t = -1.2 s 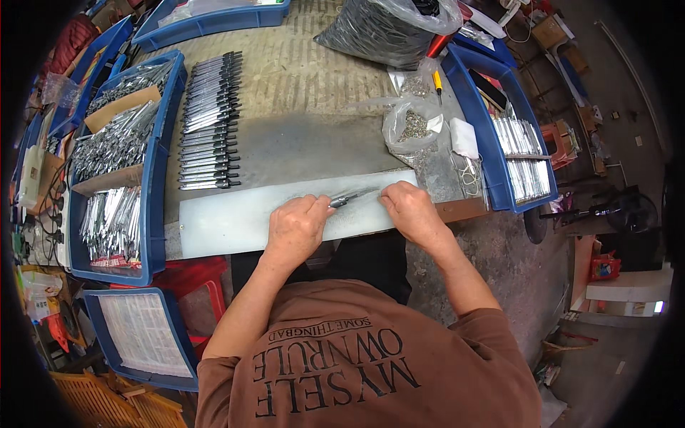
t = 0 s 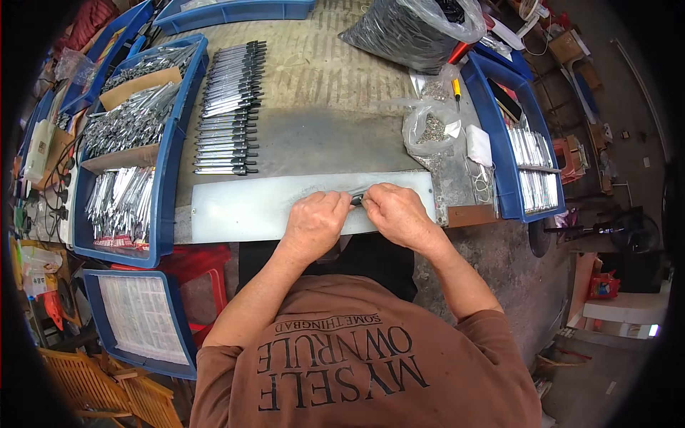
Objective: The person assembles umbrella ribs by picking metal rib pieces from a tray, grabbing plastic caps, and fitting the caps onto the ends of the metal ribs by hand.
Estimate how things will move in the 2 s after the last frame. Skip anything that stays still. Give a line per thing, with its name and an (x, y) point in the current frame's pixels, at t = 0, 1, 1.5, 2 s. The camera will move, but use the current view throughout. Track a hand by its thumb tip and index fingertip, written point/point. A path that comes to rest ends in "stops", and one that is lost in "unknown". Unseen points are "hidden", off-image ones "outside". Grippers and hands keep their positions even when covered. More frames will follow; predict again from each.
right hand: (368, 201)/(373, 201) (366, 202)/(377, 186) (360, 196)/(354, 193) (364, 200)/(357, 198)

